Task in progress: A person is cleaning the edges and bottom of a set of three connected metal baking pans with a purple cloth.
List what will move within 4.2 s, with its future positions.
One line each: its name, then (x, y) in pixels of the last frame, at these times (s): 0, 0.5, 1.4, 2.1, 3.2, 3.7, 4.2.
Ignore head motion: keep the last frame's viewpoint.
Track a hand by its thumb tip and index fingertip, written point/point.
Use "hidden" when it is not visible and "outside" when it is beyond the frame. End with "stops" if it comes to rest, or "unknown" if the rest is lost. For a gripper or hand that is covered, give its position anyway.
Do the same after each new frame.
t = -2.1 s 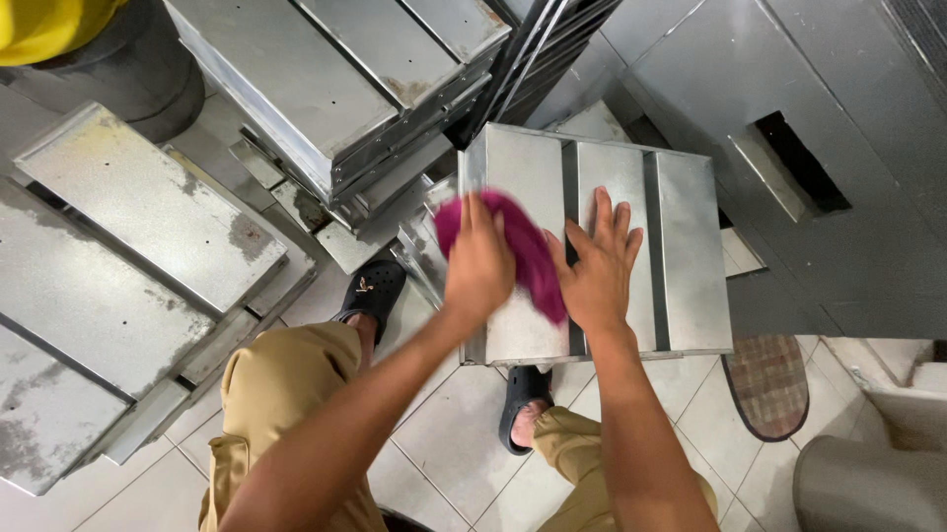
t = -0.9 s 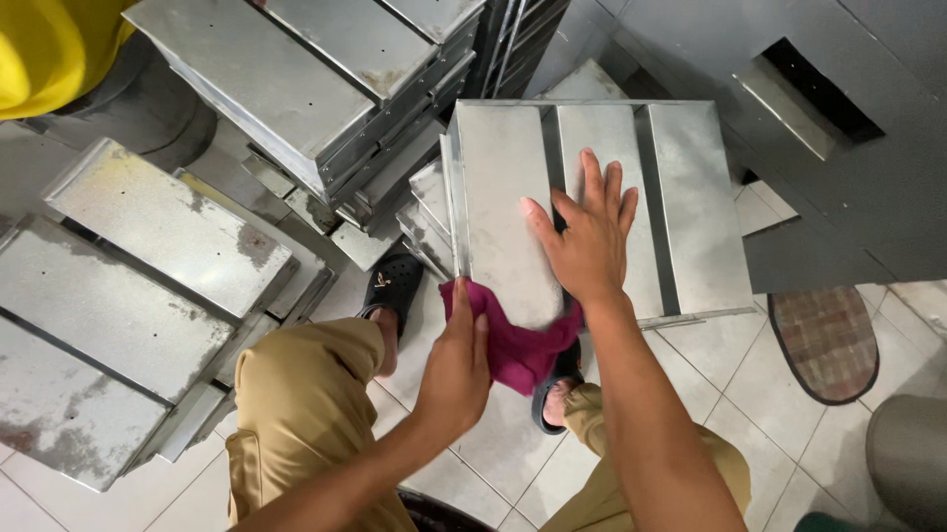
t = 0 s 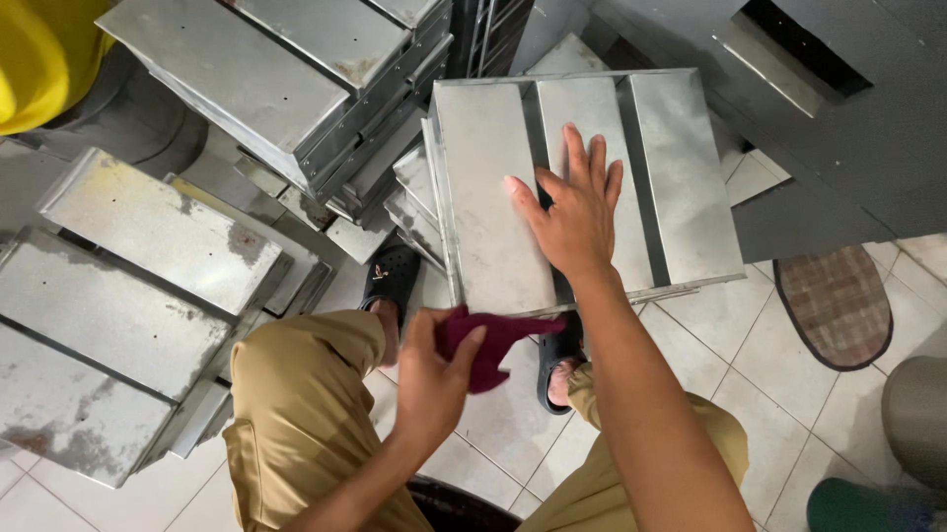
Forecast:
purple cloth: (488, 343) (445, 264) (410, 171) (432, 206) (438, 236) (448, 328) (429, 234)
left hand: (479, 329)/(460, 318) (486, 275)/(451, 225) (427, 190)/(427, 161) (430, 206)/(429, 197) (431, 236)/(432, 222) (451, 311)/(451, 299) (430, 234)/(429, 218)

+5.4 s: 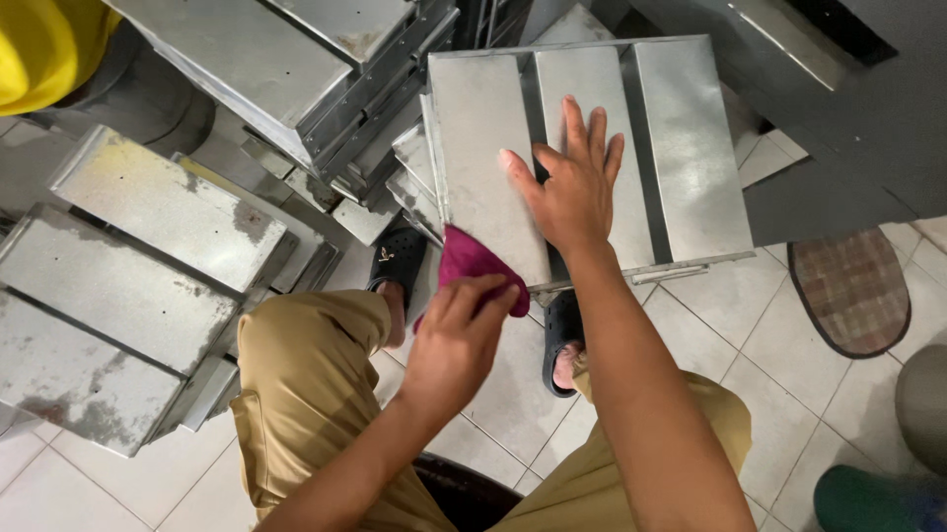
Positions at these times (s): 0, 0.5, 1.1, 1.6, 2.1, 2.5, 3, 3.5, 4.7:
purple cloth: (476, 270) (477, 235) (476, 179) (475, 153) (476, 121) (453, 83) (477, 98) (502, 132) (517, 299)
left hand: (499, 307)/(512, 288) (480, 288)/(538, 272) (523, 239)/(540, 208) (520, 231)/(521, 131) (503, 227)/(437, 161) (493, 222)/(439, 150) (479, 208)/(450, 161) (471, 212)/(444, 156) (546, 194)/(510, 160)
right hand: (505, 157)/(529, 166) (508, 155)/(529, 177) (564, 146)/(565, 100) (501, 183)/(502, 128) (488, 141)/(498, 106) (431, 109)/(467, 57) (491, 140)/(484, 99) (500, 185)/(502, 137) (509, 318)/(521, 307)

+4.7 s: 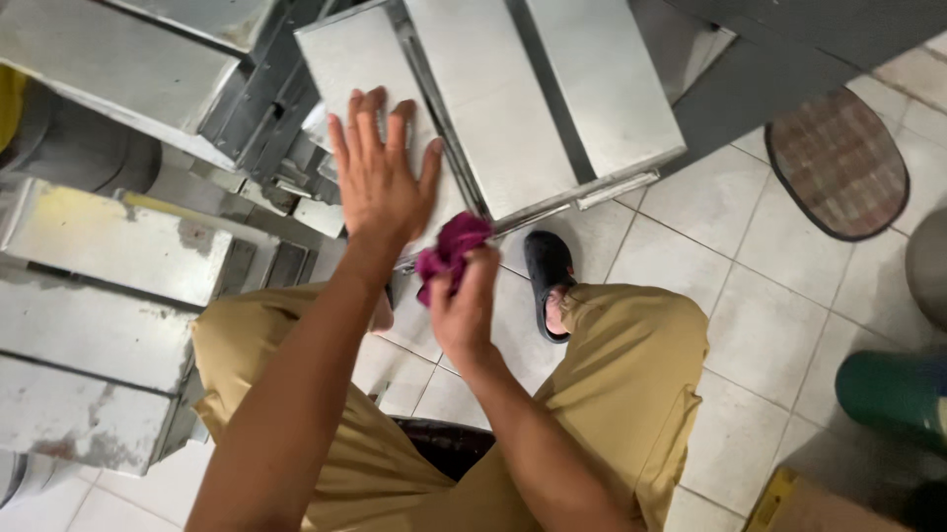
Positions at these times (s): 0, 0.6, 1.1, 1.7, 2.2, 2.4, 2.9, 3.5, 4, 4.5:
purple cloth: (451, 250) (415, 271) (425, 279) (428, 274) (433, 271) (457, 265) (463, 264) (475, 269) (470, 252) (485, 227)
left hand: (444, 137)/(410, 112) (429, 137)/(408, 105) (429, 138)/(409, 107) (426, 141)/(408, 109) (427, 140)/(407, 109) (426, 139)/(407, 109) (422, 140)/(404, 108) (418, 141)/(402, 108) (421, 142)/(403, 111) (412, 142)/(403, 112)
right hand: (448, 270)/(457, 257) (416, 281)/(418, 274) (427, 282)/(424, 267) (435, 287)/(426, 280) (438, 270)/(438, 287) (461, 268)/(461, 259) (467, 266)/(467, 260) (493, 254)/(493, 247) (482, 243)/(488, 241) (496, 231)/(498, 222)

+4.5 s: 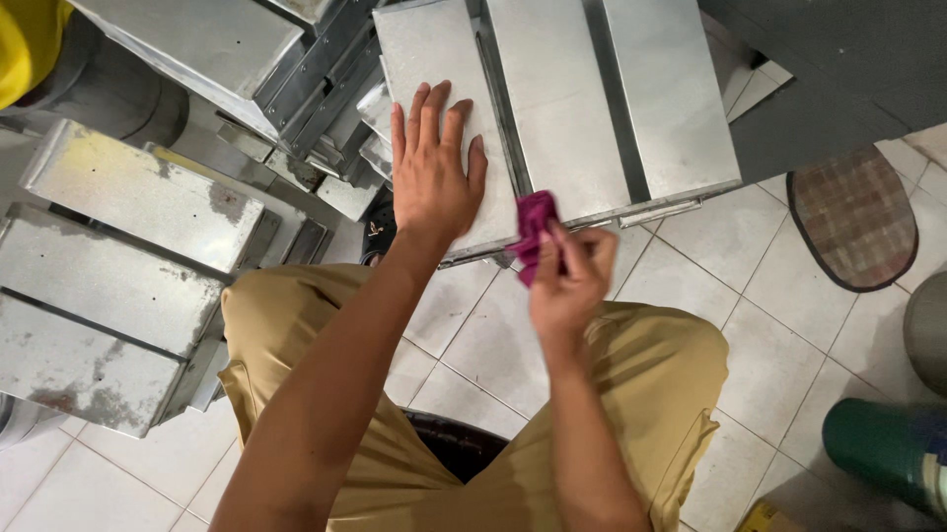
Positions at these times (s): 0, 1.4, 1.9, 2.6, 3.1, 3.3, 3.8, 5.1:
purple cloth: (536, 232) (468, 256) (487, 269) (464, 287) (487, 276) (463, 278) (492, 276) (574, 251)
left hand: (477, 138)/(471, 106) (423, 149)/(464, 109) (424, 141)/(463, 108) (424, 150)/(463, 109) (426, 146)/(465, 109) (429, 141)/(465, 110) stops
right hand: (547, 238)/(549, 229) (473, 268)/(476, 267) (487, 277)/(489, 276) (468, 277)/(469, 269) (489, 267)/(488, 258) (459, 278)/(451, 270) (492, 271)/(490, 263) (596, 241)/(601, 226)

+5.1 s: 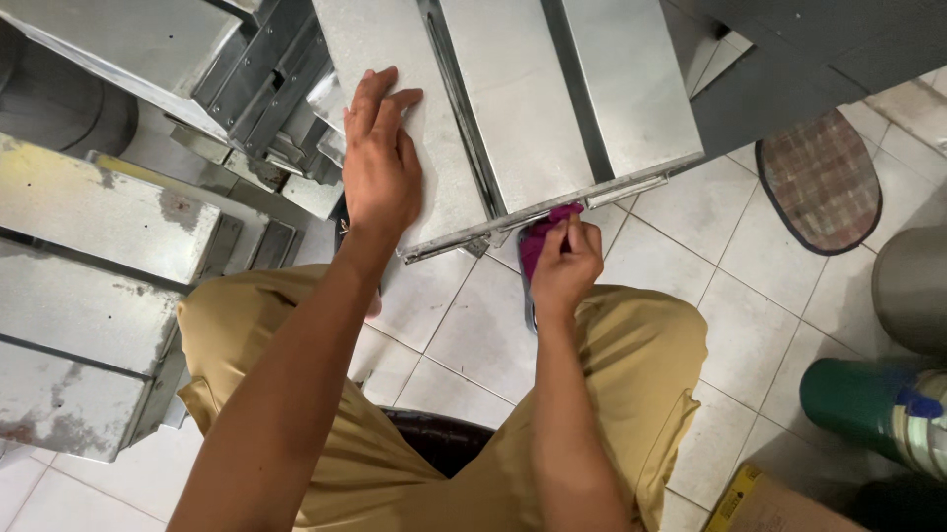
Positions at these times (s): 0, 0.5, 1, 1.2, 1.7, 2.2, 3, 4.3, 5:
purple cloth: (545, 236) (545, 239) (549, 234) (540, 235) (530, 225) (566, 191) (477, 243) (648, 196) (630, 202)
right hand: (566, 225)/(570, 210) (570, 225)/(574, 211) (578, 222)/(586, 215) (560, 223)/(570, 212) (536, 223)/(528, 216) (559, 205)/(545, 186) (473, 246)/(471, 234) (709, 160)/(705, 152) (691, 176)/(692, 175)

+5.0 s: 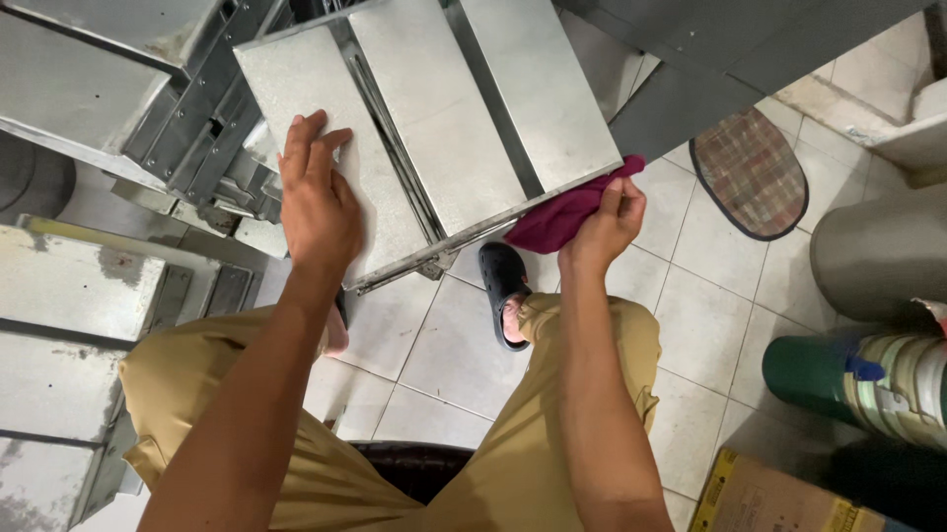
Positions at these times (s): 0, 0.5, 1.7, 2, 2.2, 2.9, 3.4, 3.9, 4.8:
purple cloth: (567, 213) (543, 228) (682, 241) (657, 243) (647, 243) (610, 246) (571, 240) (565, 247) (531, 276)
set of three connected metal baking pans: (429, 120) (429, 120) (429, 120) (429, 120) (429, 120) (429, 120) (433, 112) (436, 122) (399, 145)
left hand: (327, 174)/(349, 141) (327, 172)/(351, 140) (325, 172)/(348, 142) (323, 175)/(337, 133) (332, 167)/(348, 133) (332, 158)/(309, 123) (335, 149)/(318, 199) (322, 163)/(322, 186) (282, 179)/(295, 188)
right hand: (618, 183)/(618, 182) (576, 206)/(577, 211) (731, 233)/(745, 216) unknown

